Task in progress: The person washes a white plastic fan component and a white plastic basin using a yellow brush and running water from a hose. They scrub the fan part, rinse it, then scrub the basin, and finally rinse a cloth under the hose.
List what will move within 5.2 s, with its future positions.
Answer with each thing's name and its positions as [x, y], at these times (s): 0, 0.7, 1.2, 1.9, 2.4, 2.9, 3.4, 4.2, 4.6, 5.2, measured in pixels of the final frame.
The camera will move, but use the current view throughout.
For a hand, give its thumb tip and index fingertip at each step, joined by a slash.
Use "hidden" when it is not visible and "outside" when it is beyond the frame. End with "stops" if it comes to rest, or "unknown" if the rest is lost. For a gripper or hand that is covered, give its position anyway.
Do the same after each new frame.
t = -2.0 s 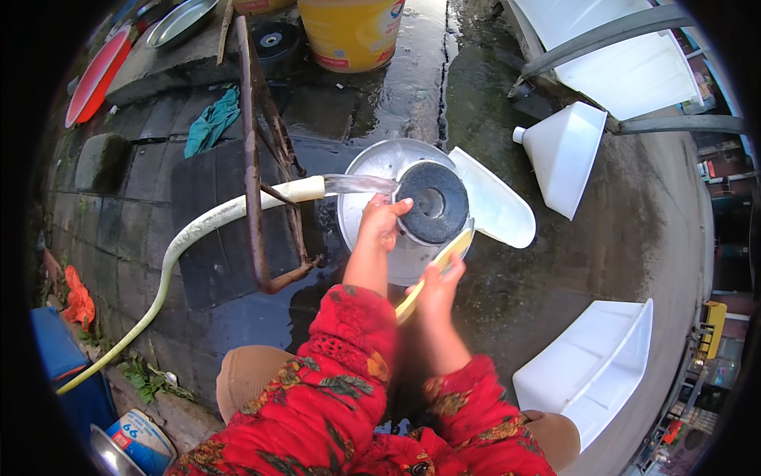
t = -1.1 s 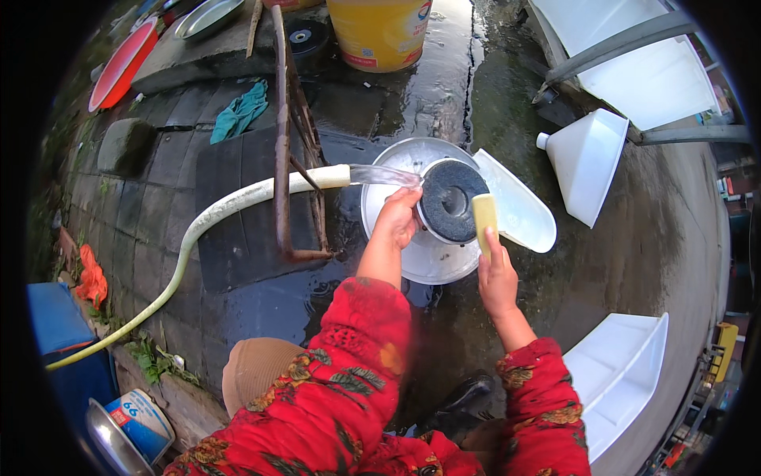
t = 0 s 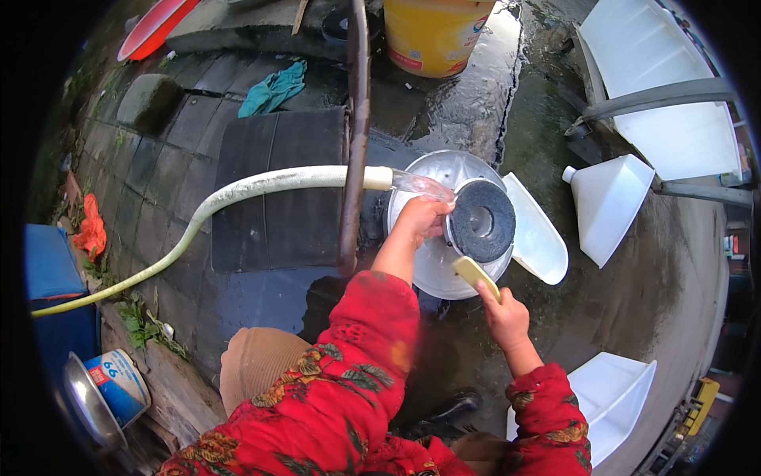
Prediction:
round metal grinder part with dark stone and white spout: [474, 224] [475, 223] [470, 225] [470, 224] [469, 224] [470, 225] [476, 224] [458, 235] [463, 221] [467, 223]
yellow scrub brush: [478, 280] [467, 265] [527, 277] [511, 249] [506, 208] [473, 180] [497, 182] [452, 179] [509, 229] [512, 200]
left hand: [450, 206]/[451, 201] [449, 207]/[449, 207] [441, 198]/[444, 198] [458, 214]/[431, 191] [456, 220]/[429, 198] [462, 222]/[435, 203] [466, 221]/[440, 205] [456, 222]/[427, 211] [459, 227]/[436, 221] [463, 229]/[439, 225]
right hand: [480, 289]/[464, 268] [475, 286]/[464, 264] [519, 294]/[530, 273] [510, 263]/[507, 245] [514, 231]/[508, 214] [504, 203]/[494, 186] [504, 197]/[498, 178] [468, 204]/[463, 189] [513, 235]/[515, 224] [511, 226]/[514, 210]

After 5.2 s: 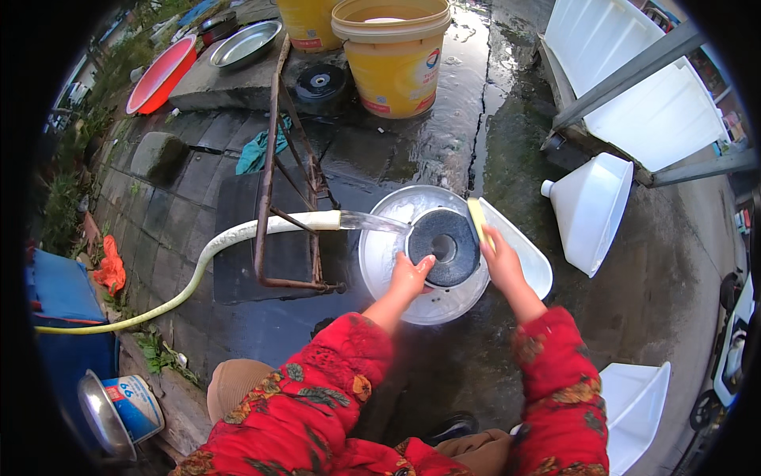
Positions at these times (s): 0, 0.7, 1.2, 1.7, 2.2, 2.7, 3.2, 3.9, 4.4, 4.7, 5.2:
yellow scrub brush: [480, 224] [466, 249] [440, 258] [471, 245] [429, 292] [385, 272] [375, 265] [416, 311] [406, 301] [392, 295] [406, 307]
left hand: [434, 257]/[414, 256] [433, 260]/[419, 252] [418, 243]/[443, 246] [415, 246]/[423, 255] [371, 261]/[363, 260] [358, 252]/[369, 250] [357, 250]/[376, 249] stops
right hand: [482, 248]/[485, 233] [474, 276]/[470, 255] [443, 284]/[448, 263] [472, 274]/[476, 252] [449, 330]/[447, 300] [386, 306]/[390, 290] [379, 289]/[382, 278] [438, 337]/[435, 322] [442, 330]/[438, 314] [419, 325]/[418, 313] [426, 331]/[420, 320]

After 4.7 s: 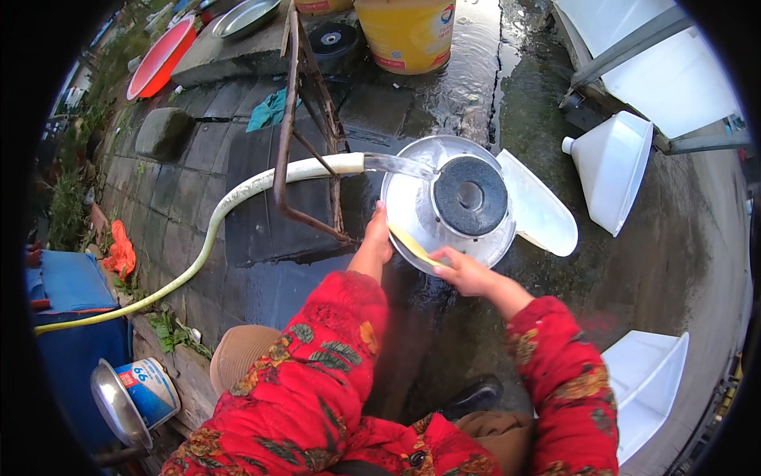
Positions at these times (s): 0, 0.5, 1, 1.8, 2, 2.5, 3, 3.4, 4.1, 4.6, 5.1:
yellow scrub brush: [416, 249] [430, 262] [404, 242] [499, 241] [459, 259] [497, 221] [483, 257] [502, 235] [490, 243] [482, 249] [489, 251]
left hand: [375, 202]/[397, 205] [378, 202]/[398, 207] [374, 203]/[395, 206] [406, 189]/[378, 180] [448, 201]/[414, 188] [455, 214]/[419, 192] [459, 216]/[422, 198] [463, 216]/[423, 203] [459, 221]/[421, 205] [456, 216]/[417, 202] [465, 211]/[456, 210]
right hand: [445, 280]/[443, 268] [452, 287]/[445, 275] [419, 270]/[422, 258] [498, 273]/[503, 263] [464, 291]/[466, 277] [488, 244]/[495, 231] [479, 275]/[490, 264] [486, 252]/[500, 246] [488, 241]/[490, 223] [482, 264]/[485, 252] [498, 272]/[499, 255]

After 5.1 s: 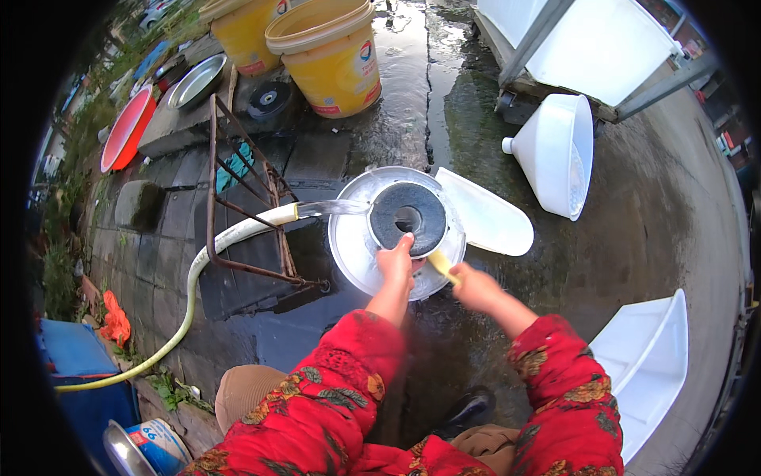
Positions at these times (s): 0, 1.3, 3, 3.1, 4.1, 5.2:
round metal grinder part with dark stone and white spout: [407, 225] [386, 229] [387, 229] [387, 229] [392, 227] [394, 225]
yellow scrub brush: [445, 268] [421, 198] [425, 224] [421, 217] [426, 266] [393, 263]
left hand: [411, 235]/[405, 236] [376, 239]/[366, 231] [374, 236]/[367, 230] [374, 236]/[368, 230] [386, 233]/[374, 231] [385, 235]/[373, 237]
right hand: [457, 286]/[456, 269] [440, 227]/[433, 219] [427, 233]/[420, 227] [425, 229]/[418, 223] [455, 270]/[443, 266] [415, 278]/[402, 265]

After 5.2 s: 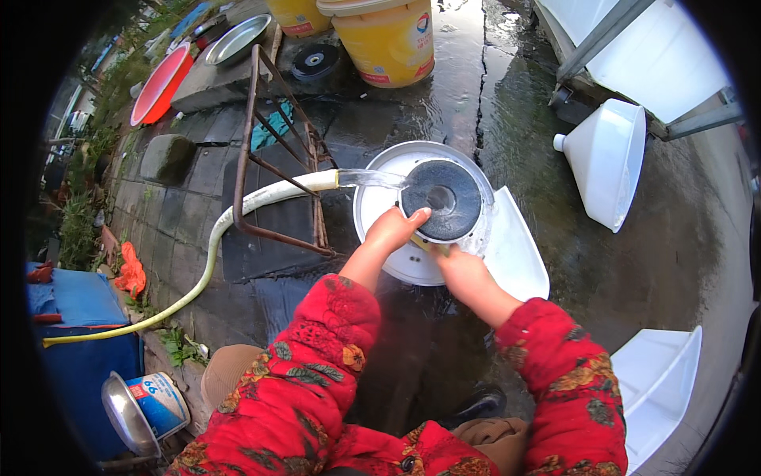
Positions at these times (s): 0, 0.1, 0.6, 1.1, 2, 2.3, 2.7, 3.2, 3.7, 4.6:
yellow scrub brush: [428, 245] [448, 252] [508, 227] [511, 239] [519, 281] [540, 295] [512, 292] [496, 266] [498, 275] [507, 238]
left hand: [426, 215]/[412, 215] [427, 213]/[414, 217] [424, 210]/[412, 215] [424, 214]/[417, 218] [425, 203]/[415, 202] [431, 201]/[423, 202] [430, 200]/[425, 204] [428, 198]/[425, 202] [422, 193]/[419, 199] [422, 196]/[418, 194]
right hand: [449, 264]/[438, 248] [477, 270]/[466, 258] [520, 268]/[517, 257] [515, 254]/[515, 246] [541, 298]/[533, 291] [553, 305]/[547, 298] [525, 300]/[517, 287] [509, 288]/[505, 276] [511, 296]/[505, 287] [512, 261]/[509, 251]

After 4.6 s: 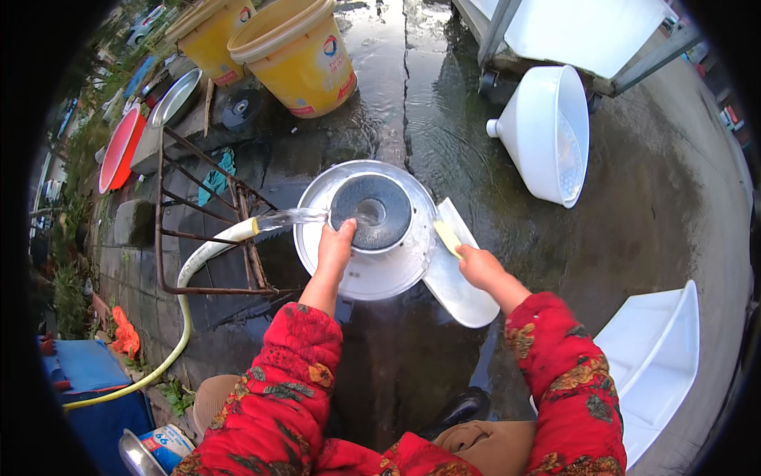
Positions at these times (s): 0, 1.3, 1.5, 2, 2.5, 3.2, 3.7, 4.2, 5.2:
round metal grinder part with dark stone and white spout: [370, 221] [372, 221] [371, 220] [375, 221] [374, 220] [376, 221] [384, 221] [421, 225] [408, 225]
yellow scrub brush: [451, 240] [432, 235] [438, 234] [431, 236] [430, 243] [413, 357] [413, 390] stops
left hand: [351, 220]/[350, 218] [356, 223]/[353, 219] [355, 222]/[351, 216] [362, 224]/[356, 221] [361, 220]/[348, 219] [356, 205]/[352, 211] [365, 210]/[360, 202] [370, 213]/[373, 213] [355, 196]/[383, 197]
right hand: [462, 261]/[459, 252] [459, 264]/[454, 250] [460, 260]/[456, 245] [464, 264]/[459, 248] [466, 256]/[461, 249] [456, 346]/[456, 332] [411, 283]/[411, 271] [475, 238]/[481, 233] [411, 200]/[456, 161]

